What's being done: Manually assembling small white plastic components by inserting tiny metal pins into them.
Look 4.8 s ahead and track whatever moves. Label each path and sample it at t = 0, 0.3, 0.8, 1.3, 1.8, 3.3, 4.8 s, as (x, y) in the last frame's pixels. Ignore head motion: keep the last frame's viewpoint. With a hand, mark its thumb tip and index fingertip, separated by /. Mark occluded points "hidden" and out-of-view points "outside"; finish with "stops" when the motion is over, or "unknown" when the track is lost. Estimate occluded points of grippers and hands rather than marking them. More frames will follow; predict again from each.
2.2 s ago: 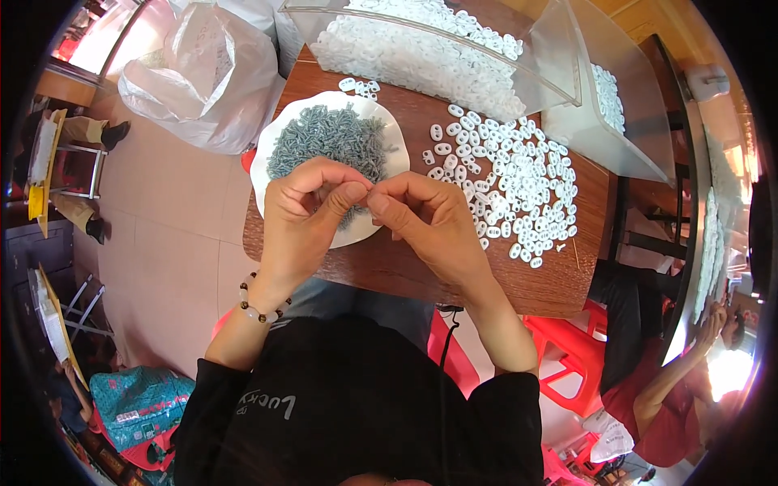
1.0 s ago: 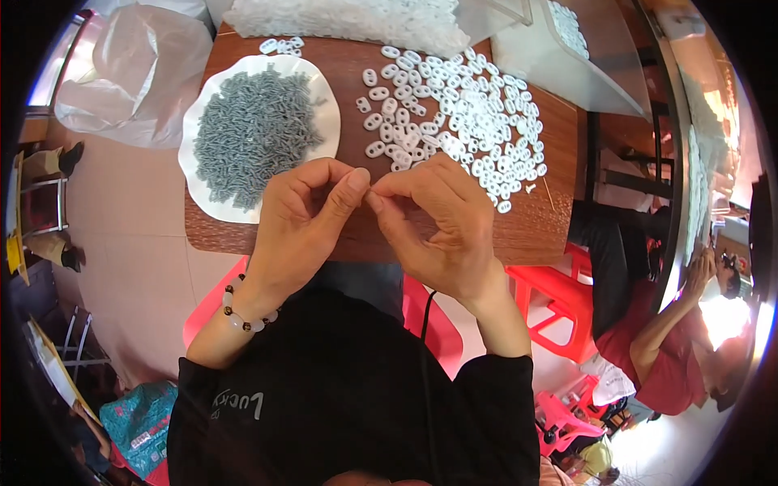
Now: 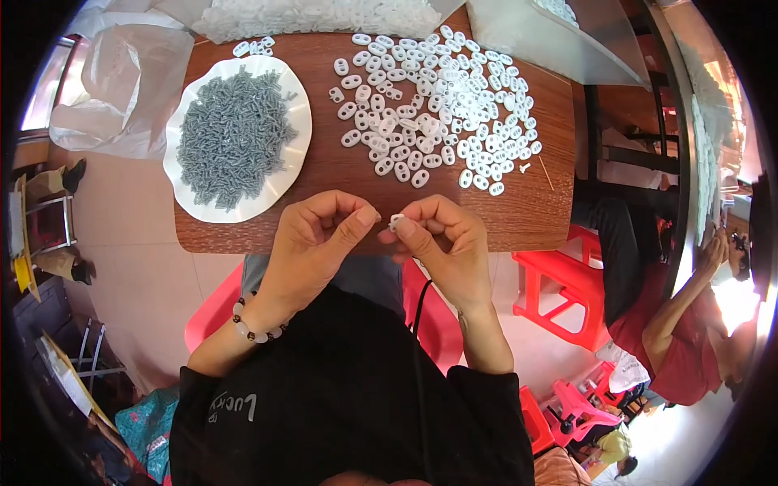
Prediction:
small grey metal spring pin: (379, 219) (384, 226) (385, 223) (381, 226) (379, 227) (450, 216) (390, 229)
small white plastic insert: (396, 222) (395, 226) (393, 223) (385, 224) (383, 225) (462, 219) (401, 228)
white oval two-hole plastic shell: hidden hidden hidden hidden hidden (378, 143) (385, 208)
left hand: (370, 212)/(375, 218) (374, 222)/(375, 227) (378, 222)/(378, 225) (373, 225)/(370, 228) (371, 226)/(366, 231) (377, 154)/(376, 138) (371, 209)/(379, 186)
right hand: (400, 221)/(399, 222) (401, 227)/(404, 231) (399, 224)/(403, 231) (389, 225)/(395, 236) (388, 227)/(393, 235) (470, 218)/(467, 224) (412, 222)/(401, 225)

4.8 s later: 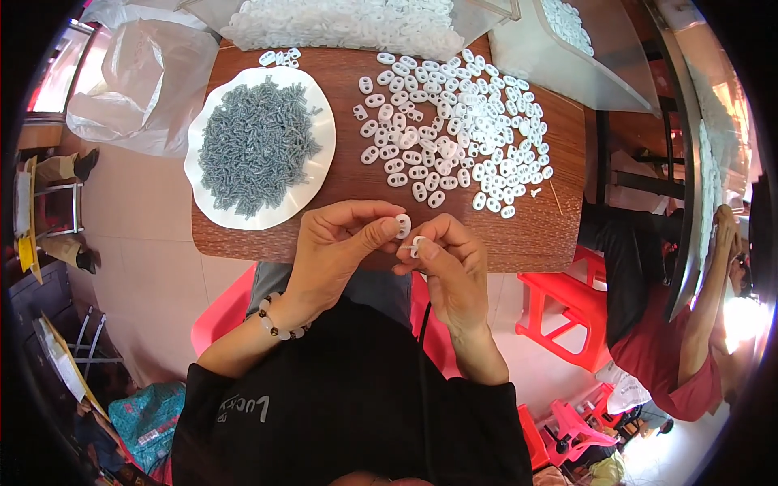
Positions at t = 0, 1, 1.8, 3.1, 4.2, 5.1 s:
small white plastic insert: (417, 247) (420, 242) (417, 236) (405, 242) (401, 264) (405, 263)
white oval two-hole plastic shell: (402, 226) (392, 229) (394, 227) (394, 238) (395, 259) (402, 257)
left hand: (389, 227)/(397, 205) (380, 225)/(392, 228) (379, 225)/(391, 228) (388, 239)/(391, 238) (381, 259)/(392, 256) (388, 255)/(395, 263)
right hand: (428, 241)/(416, 243) (427, 241)/(426, 245) (424, 237)/(423, 243) (408, 248)/(409, 251) (409, 275)/(377, 240) (407, 278)/(384, 236)

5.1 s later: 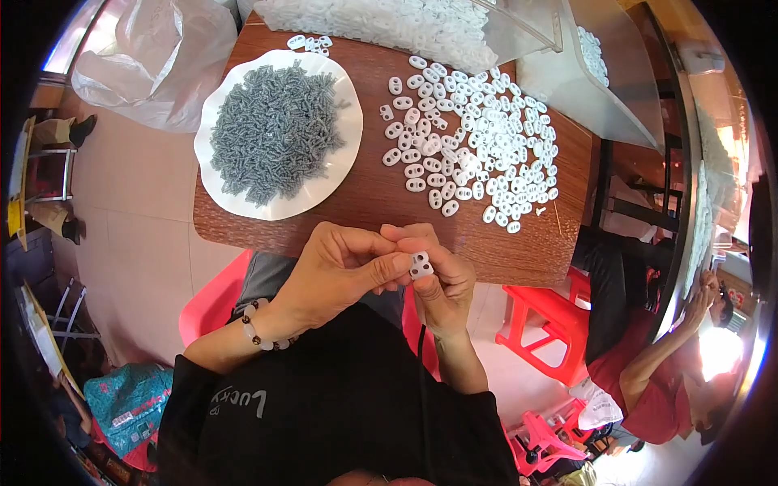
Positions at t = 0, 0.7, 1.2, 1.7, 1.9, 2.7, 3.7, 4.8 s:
small white plastic insert: (422, 269) (421, 273) (419, 274) (420, 275) (425, 271) (438, 240) (461, 232) (460, 226)
white oval two-hole plastic shell: (419, 262) (419, 269) (418, 270) (420, 271) (424, 268) (437, 238) (460, 232) (460, 226)
left hand: (407, 260)/(410, 267) (410, 266)/(413, 273) (408, 271)/(413, 271) (408, 274)/(415, 271) (413, 269)/(420, 269) (421, 239)/(434, 243) (451, 236)/(454, 239) (453, 218)/(447, 234)
right hand: (424, 283)/(401, 240) (424, 290)/(400, 249) (421, 286)/(398, 251) (421, 286)/(398, 255) (421, 285)/(404, 251) (457, 258)/(425, 211) (477, 241)/(447, 205) (471, 235)/(452, 201)

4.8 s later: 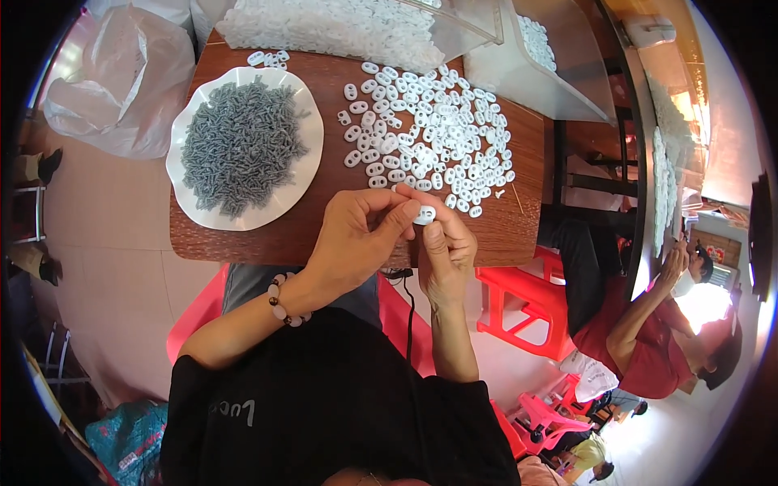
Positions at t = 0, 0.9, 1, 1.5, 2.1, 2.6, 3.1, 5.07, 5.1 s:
small white plastic insert: (424, 215) (456, 196) (454, 196) (449, 193) (447, 197) (443, 198) (444, 199) (605, 75) (611, 70)
white oval two-hole plastic shell: (424, 215) (456, 196) (454, 196) (449, 193) (447, 197) (443, 198) (444, 199) (605, 75) (611, 70)
left hand: (417, 208)/(413, 225) (447, 195)/(452, 203) (448, 196)/(451, 209) (437, 187)/(445, 205) (437, 188)/(448, 206) (435, 192)/(440, 209) (432, 189)/(444, 209) (429, 170)/(438, 193) (432, 172)/(440, 195)
right hand: (436, 222)/(414, 194) (466, 198)/(458, 179) (462, 199)/(449, 182) (467, 200)/(457, 181) (466, 200)/(454, 186) (460, 198)/(447, 185) (460, 198)/(449, 187) (597, 93)/(599, 81) (616, 77)/(618, 68)

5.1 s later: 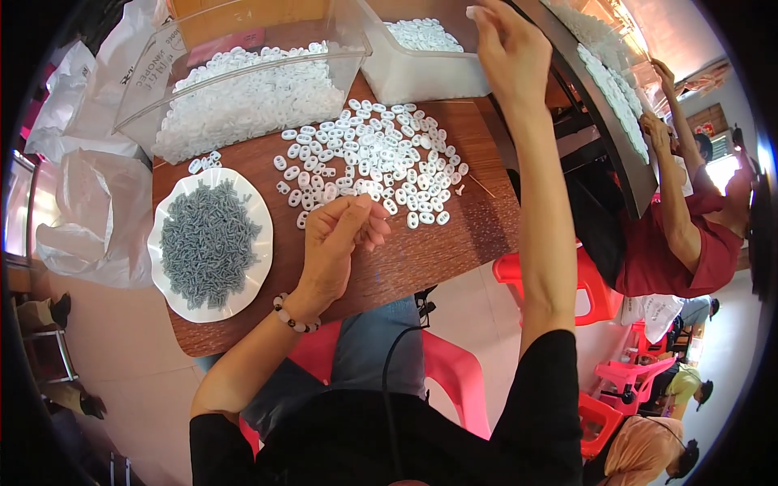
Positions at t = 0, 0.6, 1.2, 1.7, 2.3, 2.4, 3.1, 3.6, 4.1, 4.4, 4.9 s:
small white plastic insert: hidden hidden (384, 193) (381, 211) (402, 219) (403, 218) (407, 219) (382, 229) (344, 237) (292, 264) (312, 270)
left hand: (362, 199)/(383, 217) (360, 205)/(373, 234) (363, 201)/(374, 205) (377, 210)/(375, 215) (371, 218)/(378, 210) (357, 234)/(360, 221) (216, 261)/(209, 252) (211, 261)/(209, 259) (205, 228)/(204, 229) (263, 264)/(262, 258) (309, 275)/(307, 272)
right hand: (480, 15)/(479, 6) (398, 170)/(406, 156) (389, 190)/(383, 184) (388, 212)/(384, 199) (412, 206)/(407, 201) (412, 212)/(408, 200) (411, 220)/(408, 214) (389, 228)/(387, 225) (349, 228)/(342, 222) (290, 258)/(289, 259) (327, 269)/(326, 275)

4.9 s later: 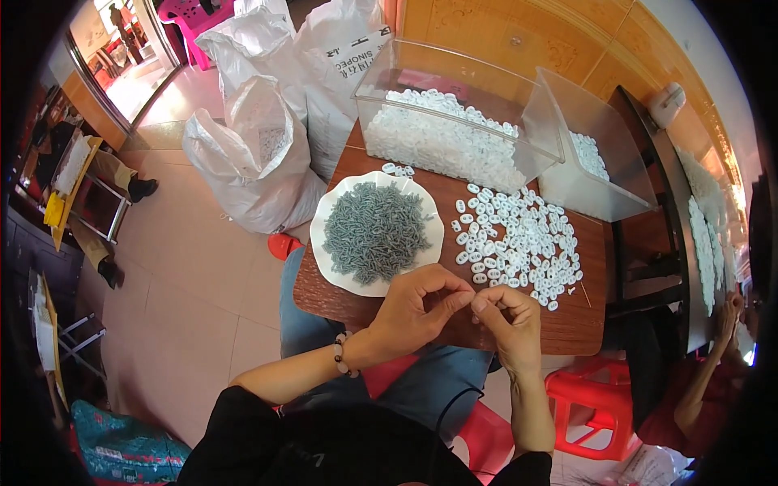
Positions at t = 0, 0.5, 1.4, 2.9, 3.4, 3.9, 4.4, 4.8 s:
small white plastic insert: (468, 295) (476, 307) (478, 308) (474, 314) (483, 307) (506, 308) (521, 306) (510, 315)
small grey metal spring pin: hidden (468, 297) (473, 307) (471, 313) (476, 304) (500, 303) (517, 300) (507, 310)
white oval two-hole plastic shell: (480, 278) (480, 278) (480, 278) (480, 278) (480, 278) (480, 278) (478, 279) (474, 300)
left hand: (466, 298)/(464, 295) (466, 296)/(465, 296) (469, 303)/(469, 306) (469, 313)/(467, 313) (463, 295)/(468, 304) (471, 296)/(478, 293) (476, 285)/(477, 273) (474, 305)/(477, 297)
right hand: (479, 300)/(473, 305) (484, 306)/(480, 289) (484, 310)/(484, 308) (477, 316)/(479, 316) (488, 309)/(488, 307) (512, 309)/(511, 307) (530, 306)/(527, 303) (521, 314)/(515, 311)

